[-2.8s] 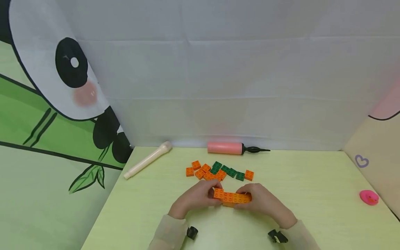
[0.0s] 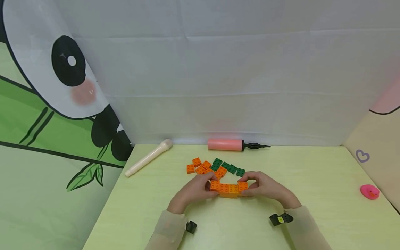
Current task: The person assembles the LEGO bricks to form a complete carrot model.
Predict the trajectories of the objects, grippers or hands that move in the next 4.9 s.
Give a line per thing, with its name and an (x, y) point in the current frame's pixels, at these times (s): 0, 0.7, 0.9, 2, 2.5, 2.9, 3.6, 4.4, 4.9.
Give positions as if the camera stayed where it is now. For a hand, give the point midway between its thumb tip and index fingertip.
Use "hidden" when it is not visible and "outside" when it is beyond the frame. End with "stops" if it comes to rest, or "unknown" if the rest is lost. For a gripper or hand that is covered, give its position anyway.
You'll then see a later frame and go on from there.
right hand: (235, 188) (236, 189) (236, 189) (236, 190) (234, 189) (234, 190) (229, 179) (219, 168) (219, 169)

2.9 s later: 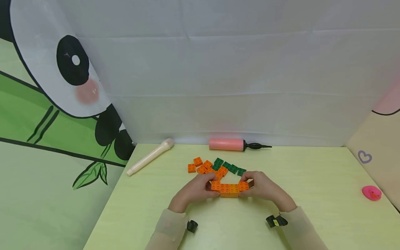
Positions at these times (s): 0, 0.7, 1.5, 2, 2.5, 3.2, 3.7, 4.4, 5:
orange square LEGO brick: (223, 171) (223, 171) (225, 166) (226, 167) (226, 166) (230, 177) (227, 185) stops
right hand: (234, 190) (230, 179) (220, 167) (220, 169) (221, 168) (222, 178) (219, 186) stops

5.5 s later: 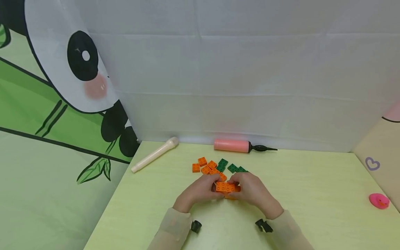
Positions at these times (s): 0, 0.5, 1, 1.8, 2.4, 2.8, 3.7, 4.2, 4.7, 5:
orange square LEGO brick: (223, 177) (223, 177) (223, 177) (222, 178) (222, 179) (223, 168) (238, 188) (238, 191) stops
left hand: (217, 190) (217, 191) (215, 190) (214, 174) (216, 176) (219, 169) (233, 189) (233, 192) stops
right hand: (221, 190) (231, 190) (239, 192) (240, 192) (240, 192) (240, 192) (240, 196) stops

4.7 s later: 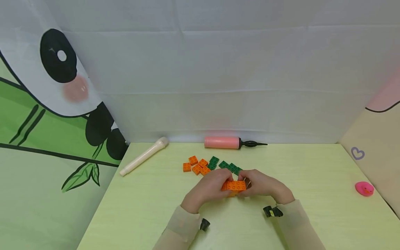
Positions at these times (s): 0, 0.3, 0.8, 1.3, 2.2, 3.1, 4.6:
orange square LEGO brick: (187, 167) (187, 167) (187, 167) (187, 167) (188, 167) (188, 169) (217, 178)
left hand: (226, 187) (224, 187) (226, 187) (227, 188) (183, 165) (183, 169) (212, 180)

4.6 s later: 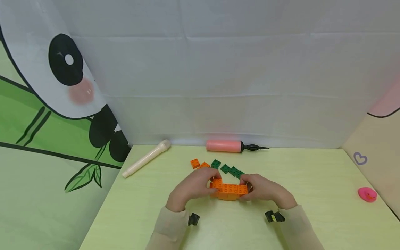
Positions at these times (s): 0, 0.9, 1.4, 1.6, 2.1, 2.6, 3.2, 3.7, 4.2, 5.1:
orange square LEGO brick: (217, 183) (216, 189) stops
orange square LEGO brick: hidden hidden hidden hidden hidden hidden hidden (206, 179) (203, 185) (200, 187)
left hand: (213, 185) (211, 190) (210, 192) (209, 192) (210, 193) (212, 193) (206, 179) (201, 179) (200, 183) (196, 186)

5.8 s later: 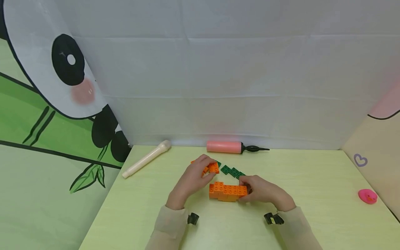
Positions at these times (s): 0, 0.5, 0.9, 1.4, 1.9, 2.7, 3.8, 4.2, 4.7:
orange square LEGO brick: (213, 168) (229, 182) (228, 185) (228, 186) (228, 187) (230, 181) stops
left hand: (211, 169) (225, 183) (223, 186) (222, 188) (222, 188) (225, 183) (199, 171) (196, 175) (194, 176)

